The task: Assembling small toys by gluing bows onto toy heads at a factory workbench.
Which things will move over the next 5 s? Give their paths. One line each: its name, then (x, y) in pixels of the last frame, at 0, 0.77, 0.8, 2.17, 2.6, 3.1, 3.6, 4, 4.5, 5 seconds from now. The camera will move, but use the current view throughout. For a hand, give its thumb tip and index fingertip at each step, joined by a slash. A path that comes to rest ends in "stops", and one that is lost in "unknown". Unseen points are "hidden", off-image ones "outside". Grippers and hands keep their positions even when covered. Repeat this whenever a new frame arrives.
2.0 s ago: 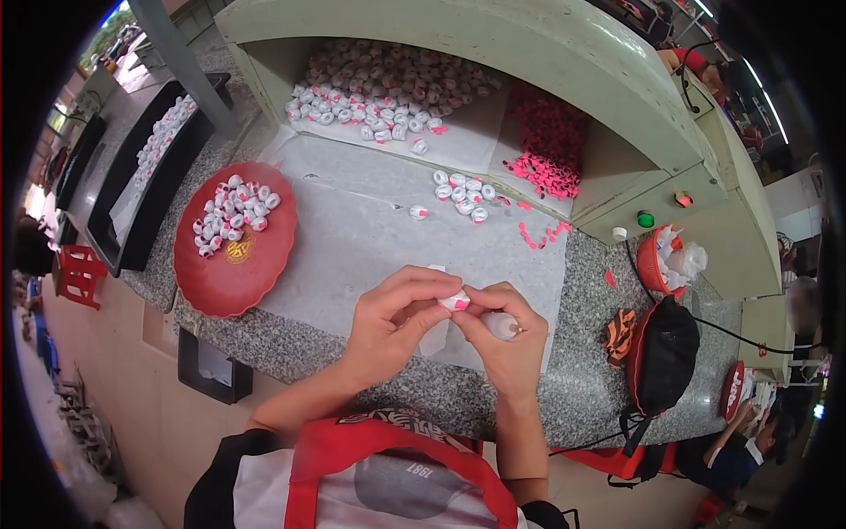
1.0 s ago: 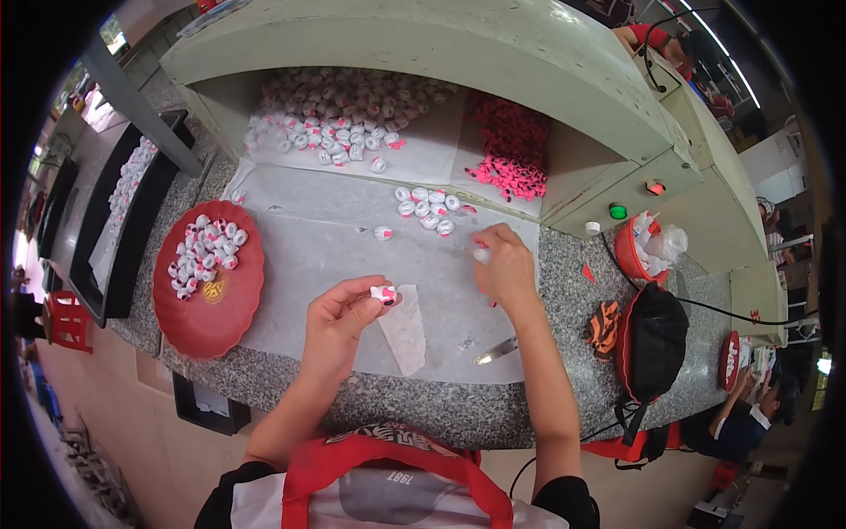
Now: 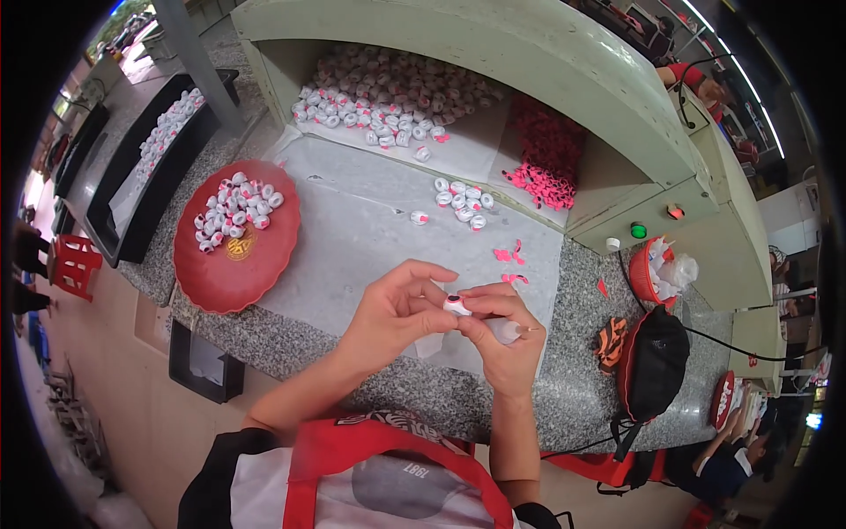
translucent glue bottle: (505, 331) (434, 304) (429, 303) (498, 363) (489, 362) (495, 362) (497, 368) (503, 373) (543, 328) (529, 305)
white toy head with pink bow: (456, 305) (383, 294) (380, 293) (212, 256) stops
white toy head with pink bow: (419, 217) (419, 217) (419, 217) (431, 287) (430, 288) (430, 290) (434, 292) (430, 290) (428, 291) (442, 298)
left hand: (447, 317)/(450, 284) (381, 305)/(382, 286) (374, 303)/(375, 286) (432, 302)/(430, 270) (426, 304)/(431, 272) (425, 306)/(432, 274) (428, 313)/(432, 277) (424, 313)/(428, 277) (425, 312)/(429, 279) (436, 315)/(440, 286)
right hand: (457, 320)/(468, 297) (392, 301)/(401, 290) (386, 299)/(396, 288) (482, 355)/(498, 337) (472, 349)/(490, 334) (476, 350)/(494, 335) (475, 357)/(493, 341) (483, 359)/(496, 345) (538, 326)/(542, 314) (517, 300)/(523, 295)

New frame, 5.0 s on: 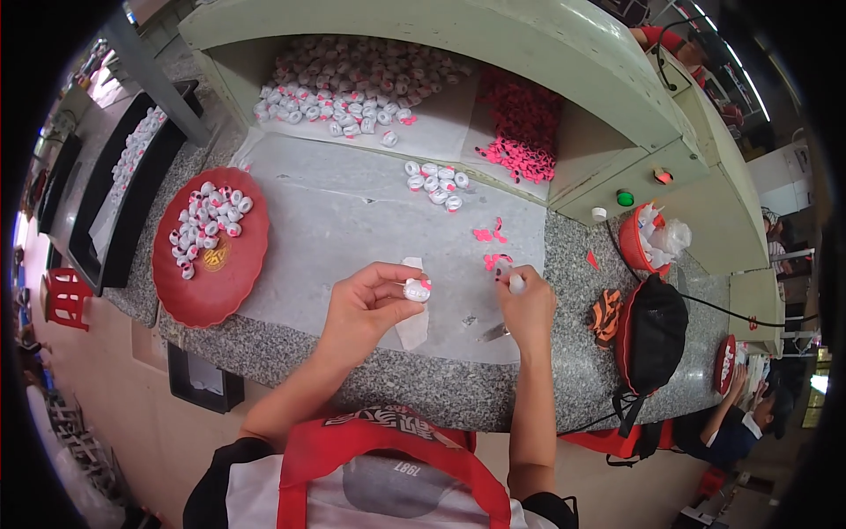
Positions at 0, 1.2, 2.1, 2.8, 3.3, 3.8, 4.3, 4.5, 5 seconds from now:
translucent glue bottle: (517, 284) (478, 321) (477, 320) (442, 306) (488, 311) (482, 358) stops
white toy head with pink bow: (418, 288) (426, 298) (429, 311) (211, 298) stops
white toy head with pink bow: (415, 183) (415, 183) (415, 183) (415, 183) (408, 247) (410, 273) (418, 278) (407, 276) (406, 277)
small pink and black piece: (500, 276) (430, 308) hidden hidden hidden hidden hidden hidden hidden
left hand: (416, 306)/(417, 275) (417, 309)/(428, 282) (415, 324)/(421, 297) (385, 194)/(380, 175) (394, 249)/(404, 229) (412, 292)/(406, 254) (415, 295)/(413, 260) (405, 293)/(403, 259) (404, 297)/(401, 259)
right hand: (504, 281)/(510, 275) (433, 314)/(440, 292) (431, 320)/(439, 299) (424, 310)/(437, 281) (470, 317)/(486, 287) (457, 348)/(480, 327) stops

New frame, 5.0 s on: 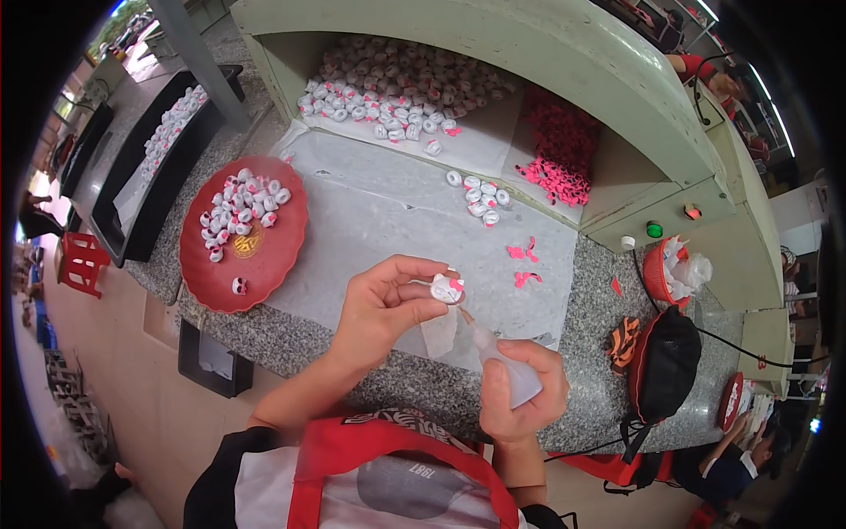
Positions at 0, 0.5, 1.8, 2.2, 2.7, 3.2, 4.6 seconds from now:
translucent glue bottle: (513, 374) (522, 383) (532, 311) (531, 316) (496, 316) (506, 329) (503, 322)
white toy head with pink bow: (447, 287) hidden (449, 288) (444, 285) (442, 300) (456, 305) (453, 316)
small pink and black piece: (518, 282) (518, 282) (508, 305) (509, 302) (445, 310) (459, 316) hidden
right hand: (489, 360)/(512, 343) (500, 368)/(518, 353) (516, 309)/(520, 303) (505, 313)/(510, 299) (448, 317)/(477, 306) (458, 325)/(472, 301) (460, 324)/(467, 307)

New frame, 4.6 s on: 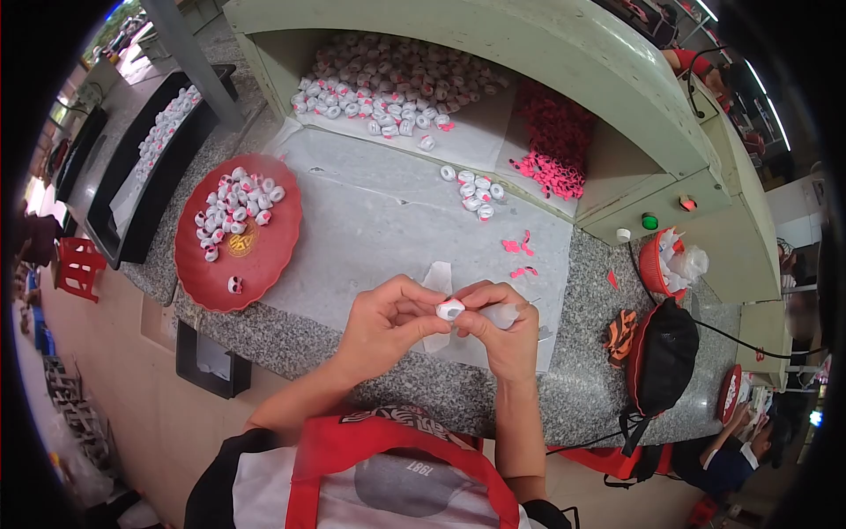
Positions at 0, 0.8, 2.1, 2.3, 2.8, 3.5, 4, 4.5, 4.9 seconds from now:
translucent glue bottle: (500, 315) (496, 314) (508, 372) (517, 371) (525, 374) (547, 286) (513, 262) (489, 326) (506, 330)
white toy head with pink bow: (449, 309) (272, 252) stops
white toy head with pink bow: (447, 172) (436, 153) (450, 282) (453, 285) (452, 286) (462, 293) (452, 296) (422, 288) (451, 311)
small pink and black piece: hidden hidden (521, 273) (521, 273) (521, 273) (521, 273) (482, 292) (433, 316) (454, 319)
left hand: (438, 323)/(441, 297) (451, 169)/(438, 157) (439, 301)/(446, 268) (441, 301)/(446, 268) (439, 304)/(444, 264) (445, 309)/(452, 277) (438, 310)/(444, 278) (425, 304)/(429, 273) (438, 326)/(451, 297)
right hand: (456, 317)/(464, 300) (473, 311)/(494, 290) (487, 354)/(506, 341) (495, 353)/(515, 340) (501, 359)/(518, 346) (530, 285)/(543, 277) (508, 268)/(518, 257) (450, 321)/(455, 308) (463, 323)/(473, 311)

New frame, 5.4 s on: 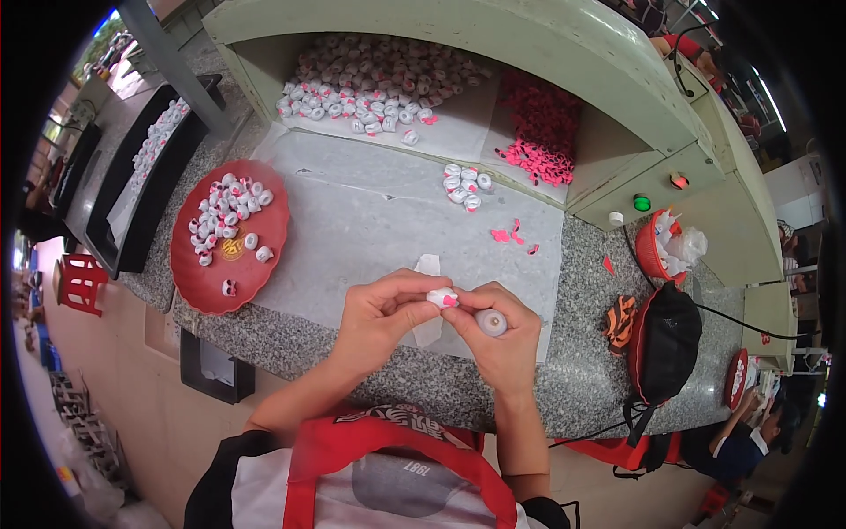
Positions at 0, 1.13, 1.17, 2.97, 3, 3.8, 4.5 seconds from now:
translucent glue bottle: (492, 323) (458, 314) (459, 314) (433, 322) (432, 321) (515, 315) (494, 357)
white toy head with pink bow: (443, 299) (404, 301) (405, 300) (394, 304) (393, 303) (243, 229) (243, 229)
white toy head with pink bow: (452, 183) (452, 183) (452, 183) (452, 183) (452, 183) (437, 196) (428, 278)
white tissue: (427, 327) (427, 327) (427, 327) (391, 289) (388, 288) (435, 299) (435, 299)
left hand: (434, 306)/(443, 278) (397, 315)/(401, 289) (397, 315)/(400, 289) (386, 293)/(398, 281) (379, 292)/(391, 280) (439, 205)/(441, 183) (422, 296)/(421, 257)
right hand: (449, 314)/(456, 294) (413, 307)/(416, 293) (413, 308)/(417, 294) (410, 311)/(415, 296) (408, 311)/(415, 296) (500, 317)/(514, 299) (474, 345)/(490, 327)

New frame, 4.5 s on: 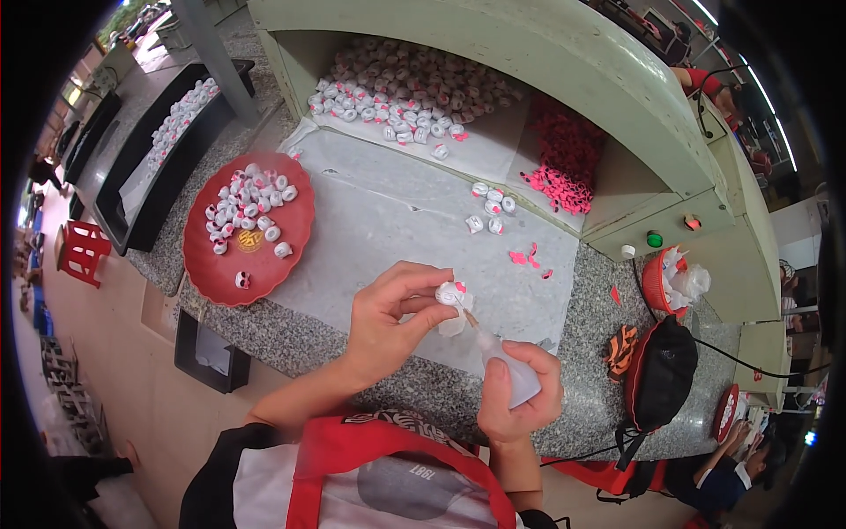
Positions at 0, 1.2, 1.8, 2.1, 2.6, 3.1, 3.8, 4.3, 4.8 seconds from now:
translucent glue bottle: (512, 374) (511, 373) (511, 375) (511, 367) (543, 348) (561, 276) (507, 324) (512, 336) (496, 338)
white toy head with pink bow: (452, 294) (451, 292) (452, 294) (451, 293) (453, 285) (460, 298) (454, 307) (475, 314) (455, 314)
small pink and black piece: (547, 274) (547, 274) (547, 274) (547, 274) (547, 274) (551, 271) (453, 317) (475, 323) (454, 308)
left hand: (445, 310)/(449, 273) (441, 311)/(447, 273) (440, 313)/(446, 273) (439, 312)/(445, 272) (444, 308)/(451, 272) (448, 313)/(454, 282) (443, 321)/(454, 293) (460, 322)/(475, 296) (439, 313)/(447, 293)
right hand: (494, 362)/(511, 346) (494, 359)/(510, 346) (495, 362)/(506, 348) (499, 355)/(506, 340) (536, 344)/(538, 336) (547, 281)/(557, 277) (463, 318)/(479, 315) (473, 326)/(482, 305) (454, 329)/(466, 303)

